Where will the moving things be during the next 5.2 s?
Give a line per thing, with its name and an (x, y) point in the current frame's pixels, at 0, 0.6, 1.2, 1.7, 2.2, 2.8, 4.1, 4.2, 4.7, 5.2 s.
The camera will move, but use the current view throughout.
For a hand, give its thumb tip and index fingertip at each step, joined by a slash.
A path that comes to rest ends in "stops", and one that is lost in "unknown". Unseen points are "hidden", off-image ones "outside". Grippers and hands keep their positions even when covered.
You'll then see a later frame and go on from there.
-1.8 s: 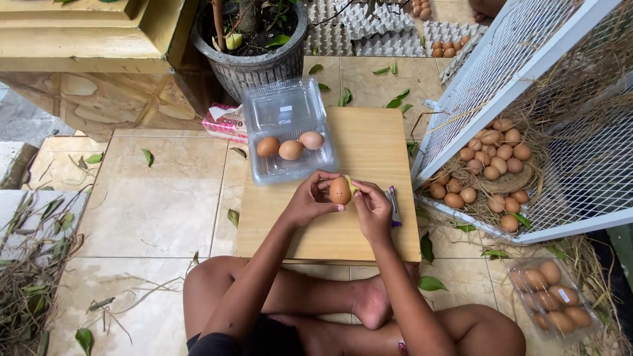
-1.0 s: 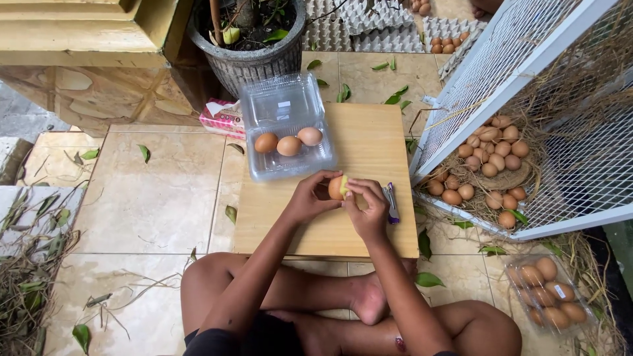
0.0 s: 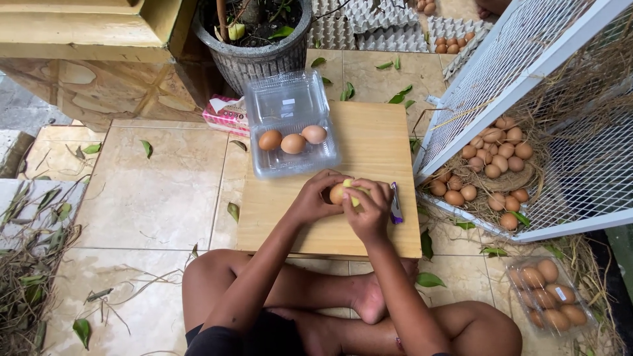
left hand: (351, 208)/(351, 179) (349, 212)/(346, 182) (345, 202)/(345, 175) (348, 205)/(349, 181) (345, 200)/(338, 175) (346, 199)/(336, 173) (348, 202)/(338, 176) (346, 200)/(337, 176) (346, 199)/(341, 172) (345, 202)/(333, 177)
right hand: (347, 193)/(345, 193) (341, 196)/(338, 194) (345, 197)/(341, 193) (343, 198)/(337, 196) (352, 190)/(346, 180) (354, 192)/(350, 179) (355, 188)/(351, 177) (348, 192)/(346, 181) (349, 192)/(345, 182) (353, 190)/(348, 177)

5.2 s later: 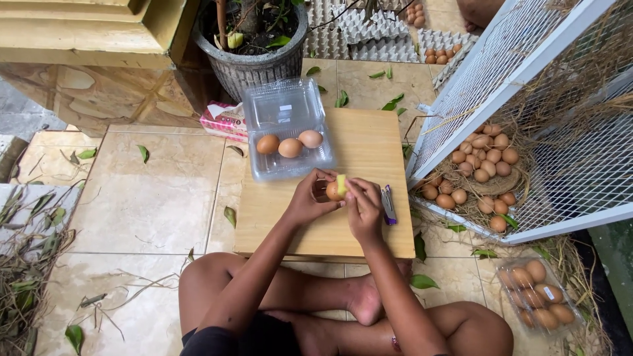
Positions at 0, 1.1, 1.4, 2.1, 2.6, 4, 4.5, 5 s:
speckled brown egg: (334, 191) (273, 160) (274, 161) (279, 169) (282, 173) (275, 173) stops
small yellow sponge: (341, 185) (345, 191) (345, 191) (345, 189) (346, 192) (349, 210) stops
clear plastic clamshell egg box: (288, 130) (288, 130) (288, 130) (298, 139) stops
left hand: (342, 204)/(330, 181) (272, 172)/(276, 153) (270, 173)/(272, 155) (277, 179)/(281, 163) (277, 184)/(282, 166) (271, 176)/(262, 162) (453, 208)/(454, 199) (436, 186)/(432, 190)
right hand: (350, 193)/(345, 180) (355, 189)/(349, 178) (356, 187)/(351, 177) (356, 184)/(351, 176) (357, 186)/(352, 180) (422, 196)/(417, 204) (449, 208)/(453, 207) (451, 197)/(452, 205)

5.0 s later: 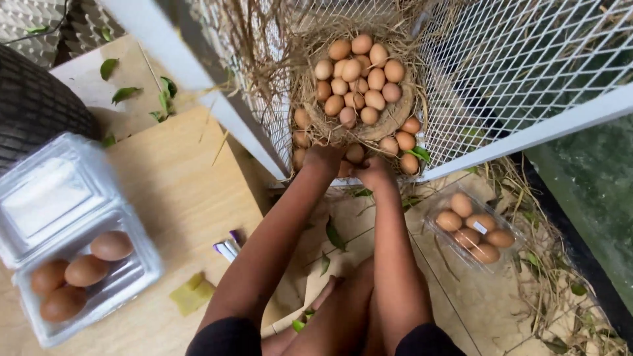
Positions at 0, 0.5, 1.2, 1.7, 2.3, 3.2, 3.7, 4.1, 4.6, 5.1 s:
smooth brown egg: (344, 169) hidden hidden (318, 169) (190, 300) (177, 312) (177, 317) (177, 315) (182, 319) (193, 315)
small yellow sponge: (192, 294) (192, 294) (192, 294) (192, 294) (192, 294) (192, 294) (192, 294) (192, 294) (217, 287) (194, 302)
left hand: (331, 159)/(331, 164) (339, 173)/(340, 164) (355, 165)/(343, 160) (306, 186)/(305, 163) (202, 321)/(165, 298) (192, 325)/(164, 300) (192, 329)/(162, 304) (194, 327)/(164, 301) (200, 333)/(169, 302) (206, 329)/(181, 300)
right hand: (347, 171)/(354, 177) (348, 172)/(353, 190) (356, 165)/(357, 170) (319, 181)/(330, 157) (196, 300)/(188, 272) (221, 289)/(213, 279) (298, 222)/(313, 212) (259, 265)/(251, 258) (224, 287)/(229, 281) (206, 299)/(193, 287)

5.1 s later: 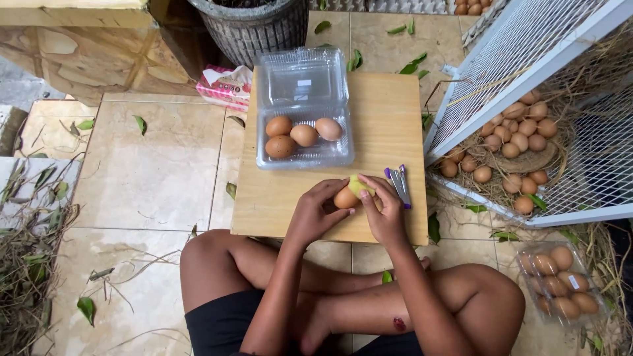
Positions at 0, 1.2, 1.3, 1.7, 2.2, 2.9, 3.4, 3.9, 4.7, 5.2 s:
right hand: (364, 191)/(358, 177) (359, 195)/(354, 179) (359, 194)/(355, 176) (362, 192)/(358, 178) (363, 195)/(359, 180) (360, 193)/(356, 179) (370, 192)/(356, 174) (365, 194)/(362, 182) (356, 201)/(354, 191) (346, 208)/(344, 195)

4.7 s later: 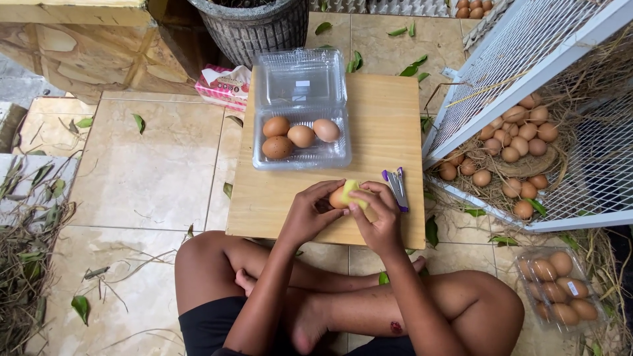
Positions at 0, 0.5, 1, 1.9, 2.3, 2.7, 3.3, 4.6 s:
small yellow sponge: (352, 194) (347, 195) (347, 194) (343, 204) (356, 192) (342, 199) (343, 202) (361, 184)
right hand: (352, 203)/(351, 192) (342, 209)/(340, 196) (344, 209)/(338, 201) (342, 214)/(344, 203) (350, 202)/(352, 197) (338, 212)/(336, 206) (339, 212)/(338, 204) (362, 191)/(360, 185)

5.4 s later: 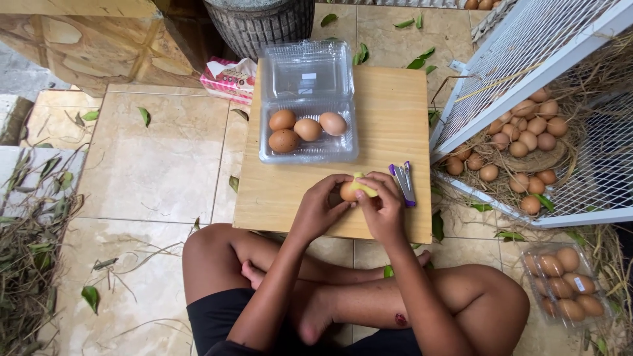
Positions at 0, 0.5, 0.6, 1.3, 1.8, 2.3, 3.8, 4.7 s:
right hand: (359, 191)/(359, 180) (367, 192)/(366, 180) (364, 195)/(359, 182) (365, 192)/(372, 186) (363, 193)/(362, 188) (353, 202)/(350, 190) (362, 192)/(357, 186) (347, 203)/(346, 198)

